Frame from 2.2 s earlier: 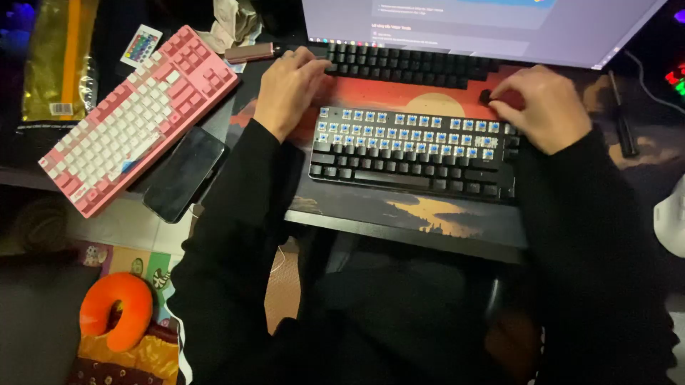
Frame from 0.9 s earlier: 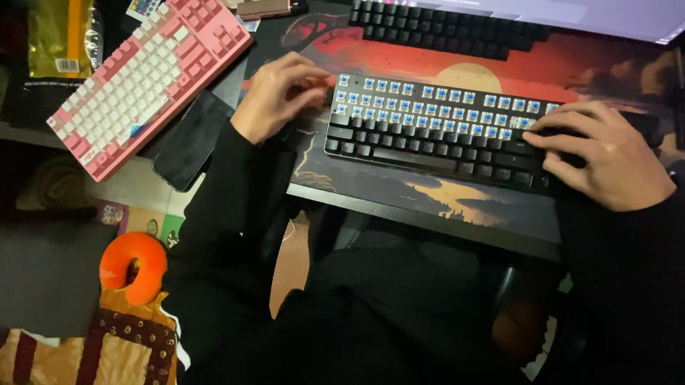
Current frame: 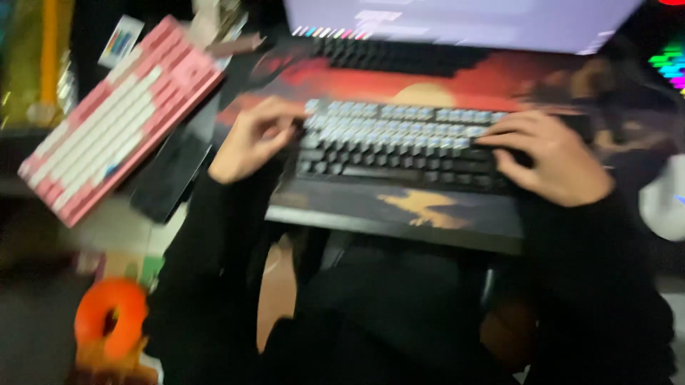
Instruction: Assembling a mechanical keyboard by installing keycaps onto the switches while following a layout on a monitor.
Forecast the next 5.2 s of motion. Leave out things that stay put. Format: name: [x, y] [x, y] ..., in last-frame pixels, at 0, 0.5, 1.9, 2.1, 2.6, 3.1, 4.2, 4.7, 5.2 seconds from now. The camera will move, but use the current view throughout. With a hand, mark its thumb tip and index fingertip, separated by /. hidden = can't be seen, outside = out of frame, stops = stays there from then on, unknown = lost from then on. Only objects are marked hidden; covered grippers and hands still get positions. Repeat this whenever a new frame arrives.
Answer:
wide black keycap: [299, 124] [307, 131] [308, 136] [308, 136] [308, 136] [308, 136] hidden hidden hidden
small black keycap: hidden hidden [346, 68] [338, 73] [340, 80] stops
small black keycap: hidden hidden [334, 67] [329, 72] [328, 72] [327, 73] [326, 131] [325, 136] [322, 137]
small black keycap: hidden hidden [452, 77] [450, 90] [464, 106] [474, 122] [466, 137] [460, 144] [455, 146]
left hand: [295, 128]/[309, 115] [303, 132]/[304, 126] [337, 71]/[336, 63] [332, 73]/[331, 68] [333, 78]/[332, 78] [326, 76]/[328, 67] [325, 139]/[326, 124] [323, 140]/[325, 136] [320, 150]/[324, 132]
right hand: [497, 154]/[481, 143] [494, 156]/[480, 145] [457, 89]/[451, 75] [454, 98]/[459, 93] [467, 111]/[471, 105] [476, 127]/[479, 121] [469, 146]/[476, 123] [464, 149]/[466, 140] [459, 156]/[462, 147]

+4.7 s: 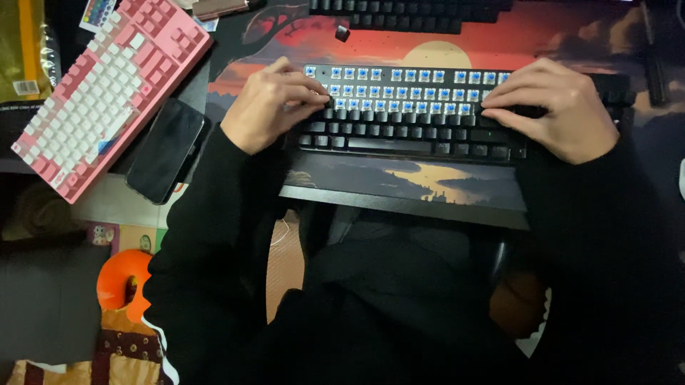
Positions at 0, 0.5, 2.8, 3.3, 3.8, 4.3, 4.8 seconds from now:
white wired mouse: [682, 180] hidden outside outside outside outside outside
left hand: [325, 108]/[326, 103] [321, 119]/[325, 98] [331, 41]/[334, 27] [330, 40]/[332, 32] [338, 36]/[334, 28] stops
right hand: [484, 113]/[486, 103] [478, 122]/[481, 111] [679, 177]/outside unknown

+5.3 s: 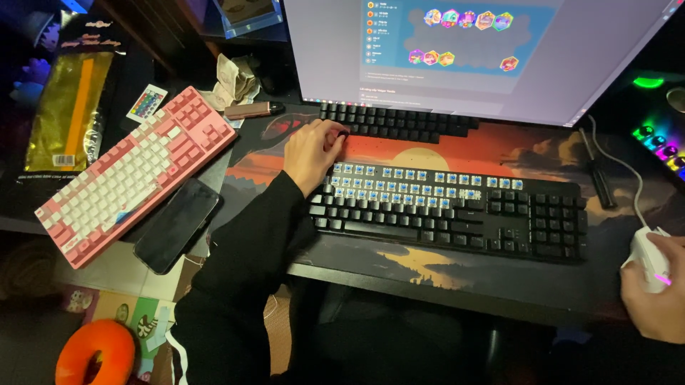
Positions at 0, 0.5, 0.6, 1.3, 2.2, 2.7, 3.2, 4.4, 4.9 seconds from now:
right hand: [634, 263]/[649, 234] [638, 262]/[656, 237] [639, 264]/[655, 237] [632, 264]/[650, 238] [629, 260]/[643, 235] [636, 263]/[652, 237] [640, 262]/[659, 238] [643, 258]/[666, 233] [638, 262]/[653, 237]

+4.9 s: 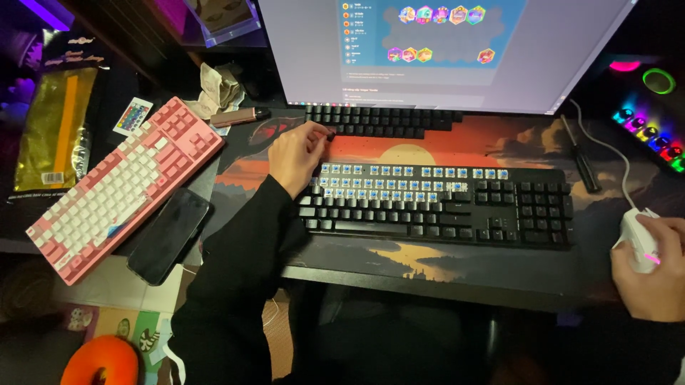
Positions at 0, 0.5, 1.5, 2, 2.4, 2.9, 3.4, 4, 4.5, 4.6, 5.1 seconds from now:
white wired mouse: [641, 240] [641, 239] [643, 239] [643, 238] [646, 236] [651, 233] [659, 234] [646, 228] [618, 252] stops

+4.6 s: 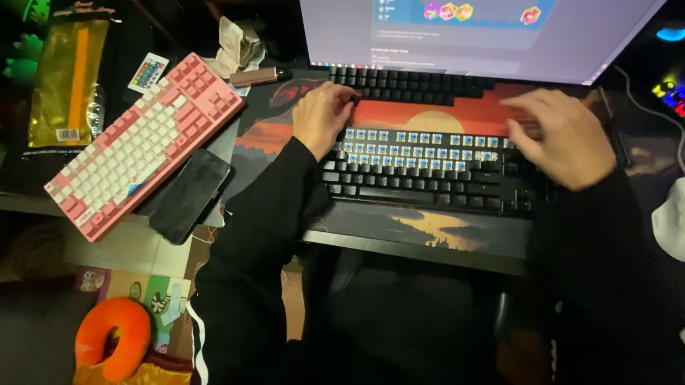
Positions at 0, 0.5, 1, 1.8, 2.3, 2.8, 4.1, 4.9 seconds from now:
small black keycap: [355, 98] [357, 98] [358, 101] [359, 107] [353, 153] [351, 155] hidden hidden
small black keycap: [448, 101] [448, 101] [457, 102] [466, 162] [457, 163] [456, 164] hidden hidden
small black keycap: hidden hidden hidden hidden [436, 99] [436, 99] [448, 156] [445, 162]
small black keycap: hidden hidden hidden hidden hidden [365, 93] [354, 155] [354, 156]
left hand: [351, 104]/[355, 95] [350, 104]/[352, 89] [353, 105]/[353, 96] [356, 109]/[362, 99] [350, 157]/[358, 142] [347, 161]/[353, 148] [349, 157]/[353, 154] [344, 159]/[353, 151]
right hand: [509, 125]/[506, 105] [463, 104]/[459, 90] [458, 110]/[458, 97] [469, 165]/[469, 157] [462, 171]/[466, 169] [446, 109]/[440, 97] [454, 162]/[452, 152] [451, 167]/[453, 169]

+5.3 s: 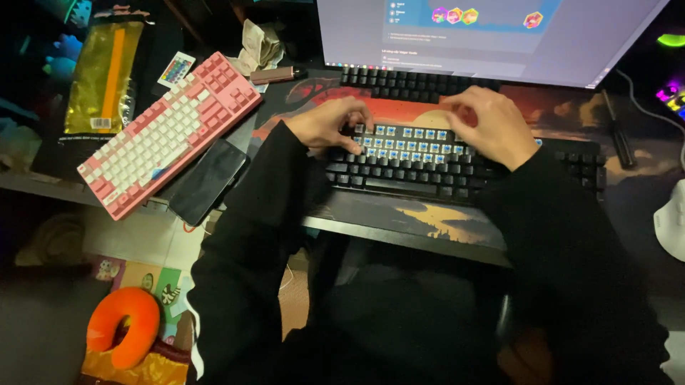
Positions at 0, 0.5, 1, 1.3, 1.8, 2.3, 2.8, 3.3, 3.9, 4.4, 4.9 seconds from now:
small black keycap: hidden [367, 93] [376, 95] [377, 98] [376, 103] [373, 135] [374, 150] stops
small black keycap: hidden [439, 99] [436, 101] [438, 109] [434, 112] [436, 142] [437, 157] stops
small black keycap: hidden hidden hidden hidden hidden hidden hidden [389, 93] [389, 93] [387, 99] [389, 108]
left hand: [360, 156]/[368, 127] [364, 99]/[368, 92] [372, 98]/[373, 95] [370, 100]/[369, 100] [371, 102]/[376, 98] [370, 138]/[372, 130] [372, 154]/[368, 151] [372, 156]/[366, 152] [385, 99]/[386, 87] [384, 103]/[386, 95] [384, 111]/[387, 104]
right hand: [446, 120]/[447, 110] [450, 108]/[443, 100] [439, 114]/[443, 103] [441, 114]/[446, 112] [430, 119]/[439, 110] [438, 147]/[437, 135] [444, 164]/[442, 154] [446, 166]/[443, 161] [429, 107]/[430, 93] [429, 108]/[431, 96] [426, 113]/[433, 110]

